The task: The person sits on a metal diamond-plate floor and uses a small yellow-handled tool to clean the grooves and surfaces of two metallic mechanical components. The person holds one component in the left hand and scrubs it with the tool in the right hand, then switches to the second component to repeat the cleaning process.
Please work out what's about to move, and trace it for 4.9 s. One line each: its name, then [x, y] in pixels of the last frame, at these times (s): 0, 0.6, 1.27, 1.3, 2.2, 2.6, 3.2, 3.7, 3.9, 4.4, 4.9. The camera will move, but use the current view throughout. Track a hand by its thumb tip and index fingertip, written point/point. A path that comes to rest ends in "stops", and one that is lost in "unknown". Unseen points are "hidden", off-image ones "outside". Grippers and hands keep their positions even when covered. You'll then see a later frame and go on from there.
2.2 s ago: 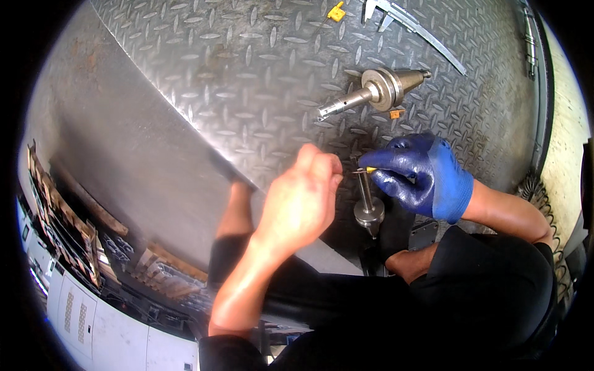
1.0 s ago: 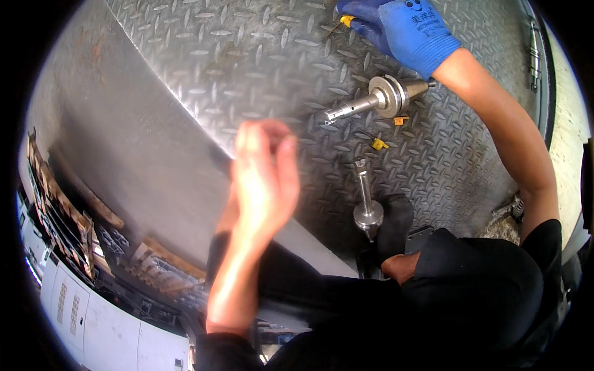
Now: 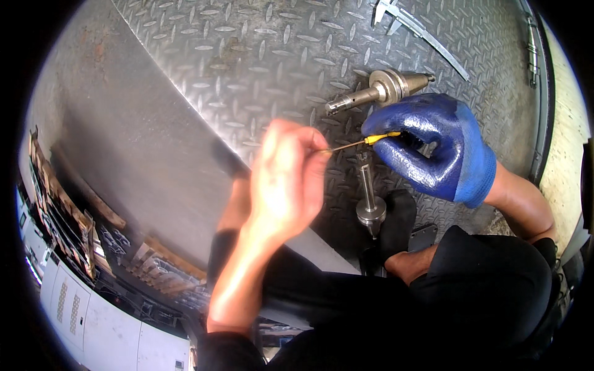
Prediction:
bright yellow flag-handled Torx key: [373, 139] [364, 155] [365, 154] [364, 153] [377, 107] [367, 105] hidden hidden hidden hidden hidden
left hand: [315, 150]/[317, 144] [323, 161]/[325, 150] [327, 167]/[325, 155] [327, 167]/[325, 155] [313, 137]/[304, 116] [325, 131]/[317, 115] [324, 131]/[318, 114] [326, 137]/[322, 115] [329, 136]/[325, 114] [329, 142]/[326, 118] [327, 145]/[325, 119]
right hand: [384, 148]/[373, 130] [381, 163]/[373, 147] [379, 163]/[375, 147] [379, 161]/[375, 145] [387, 116]/[379, 102] [376, 114]/[369, 99] [372, 125]/[362, 104] [367, 139]/[344, 112] [367, 136]/[345, 111] [359, 141]/[337, 115] [363, 138]/[345, 117]

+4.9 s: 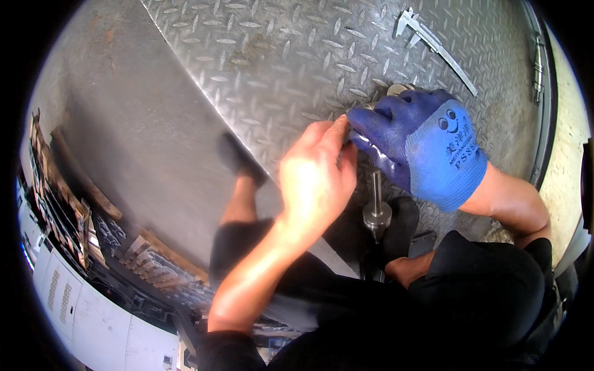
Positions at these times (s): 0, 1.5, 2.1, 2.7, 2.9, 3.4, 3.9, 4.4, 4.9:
steel boring bar in tapered tool holder: [395, 92] [395, 92] [395, 92] [395, 92] [395, 92] [394, 100] [400, 96] [392, 103] [342, 117]
bright yellow flag-handled Torx key: hidden hidden hidden [373, 138] [367, 136] [367, 134] [381, 125] [406, 150] [418, 187]
left hand: [342, 148]/[343, 124] [348, 129]/[344, 119] [352, 128]/[346, 120] [343, 133]/[344, 116] [343, 129]/[345, 115] [346, 127]/[345, 101] [361, 114]/[357, 93] [360, 129]/[361, 101] [333, 167]/[337, 138]
right hand: [379, 145]/[364, 123] [387, 154]/[364, 120] [381, 149]/[364, 114] [370, 157]/[351, 126] [381, 152]/[360, 124] [381, 152]/[361, 121] [391, 139]/[370, 111] [418, 165]/[392, 127] [419, 207]/[391, 162]

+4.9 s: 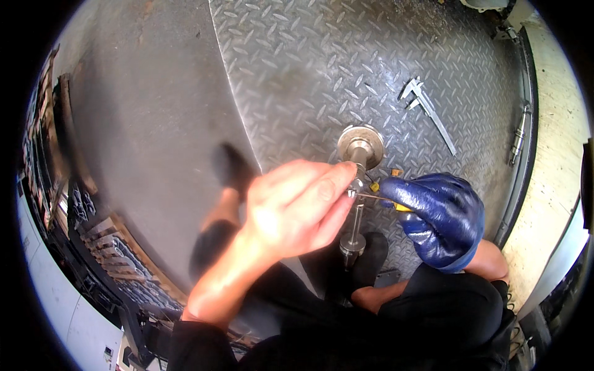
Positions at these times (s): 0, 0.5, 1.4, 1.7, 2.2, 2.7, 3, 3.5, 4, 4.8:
steel boring bar in tapered tool holder: [360, 151] [381, 137] [412, 140] [404, 138] [409, 138] [414, 140] [414, 142] [417, 144] stops
bright yellow flag-handled Torx key: [401, 207] [429, 183] [436, 182] [429, 178] [429, 167] [426, 165] [424, 173] [430, 179] [422, 175] [431, 145]
left hand: [340, 187]/[353, 165] [385, 178]/[394, 146] [391, 174]/[402, 160] [377, 163]/[386, 150] [364, 170]/[371, 158] [366, 175]/[372, 163] [363, 177]/[369, 167] [367, 181]/[372, 173] [368, 181]/[372, 174] [357, 169]/[361, 152]
right hand: [399, 223]/[386, 186] [430, 193]/[423, 162] [438, 195]/[433, 164] [431, 201]/[428, 165] [431, 184]/[426, 144] [433, 177]/[421, 145] [428, 192]/[424, 157] [435, 196]/[420, 159] [426, 190]/[416, 159] [378, 192]/[380, 178]

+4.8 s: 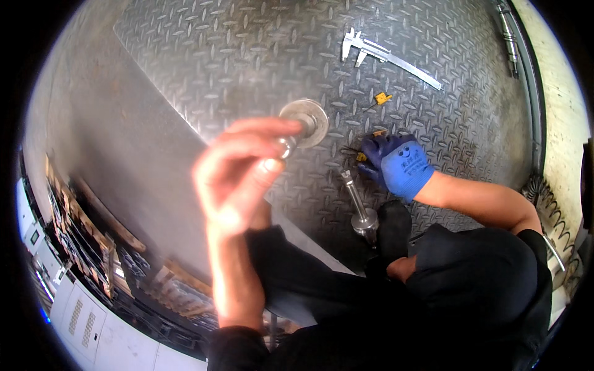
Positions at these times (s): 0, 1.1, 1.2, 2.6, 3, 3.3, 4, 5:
grimy yellow flag-handled Torx key: [361, 157] [330, 150] [331, 149] [342, 149] [344, 154] [344, 149] [344, 150] [347, 155]
left hand: [278, 166]/[274, 150] [280, 170]/[278, 153] [280, 172]/[276, 153] [301, 177]/[298, 166] [301, 179]/[301, 168] [301, 175]/[301, 162] [305, 174]/[300, 166] [306, 185]/[301, 176]
right hand: [372, 161]/[370, 146] [365, 162]/[330, 132] [366, 161]/[330, 129] [379, 148]/[336, 127] [369, 163]/[343, 143] [375, 175]/[344, 132] [370, 151]/[346, 137] [362, 165]/[324, 118]

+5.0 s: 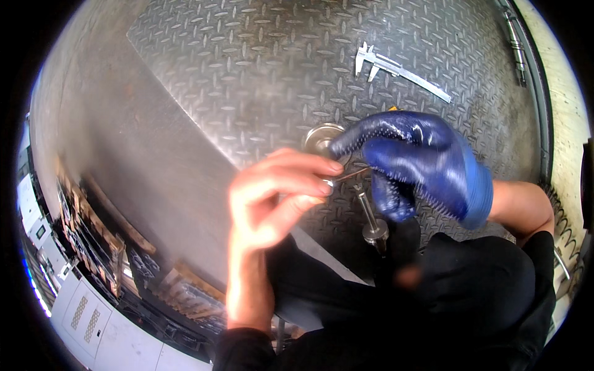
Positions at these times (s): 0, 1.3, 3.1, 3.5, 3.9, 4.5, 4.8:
steel boring bar in tapered tool holder: [324, 146] [326, 142] [326, 139] [326, 137] [325, 136] [321, 129] [321, 128]
grimy yellow flag-handled Torx key: [363, 171] [370, 161] [359, 161] [373, 149] [362, 167] [365, 164] [356, 164]
left hand: [324, 199]/[319, 190] [316, 190]/[308, 181] [312, 183]/[307, 172] [313, 179]/[310, 167] [307, 177]/[299, 162] [303, 162]/[289, 142] [307, 162]/[295, 142]
right hand: [377, 183]/[343, 138] [380, 180]/[357, 148] [380, 197]/[349, 148] [373, 170]/[346, 127] [376, 189]/[355, 172] [370, 186]/[347, 146] [368, 195]/[342, 154]

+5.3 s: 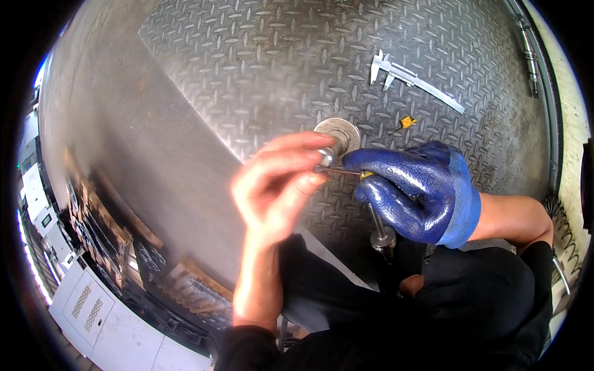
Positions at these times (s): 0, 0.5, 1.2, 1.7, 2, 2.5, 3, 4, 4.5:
steel boring bar in tapered tool holder: [335, 142] [336, 141] [318, 139] [330, 142] [327, 140] [331, 135] [334, 136] [346, 144] [341, 144]
grimy yellow flag-handled Torx key: [367, 173] [365, 173] [387, 152] [381, 166] [382, 167] [361, 164] [369, 178] [384, 181] [370, 176]
left hand: [323, 178]/[314, 157] [320, 175]/[316, 154] [284, 164]/[274, 143] [305, 175]/[296, 154] [296, 167]/[287, 147] [299, 160]/[290, 144] [310, 161]/[302, 147] [342, 174]/[333, 168] [334, 174]/[323, 164]
right hand: [376, 204]/[355, 159] [377, 203]/[355, 161] [392, 157]/[388, 148] [388, 172]/[387, 164] [392, 174]/[383, 163] [375, 171]/[364, 163] [393, 174]/[369, 177] [387, 210]/[380, 192] [385, 200]/[362, 163]

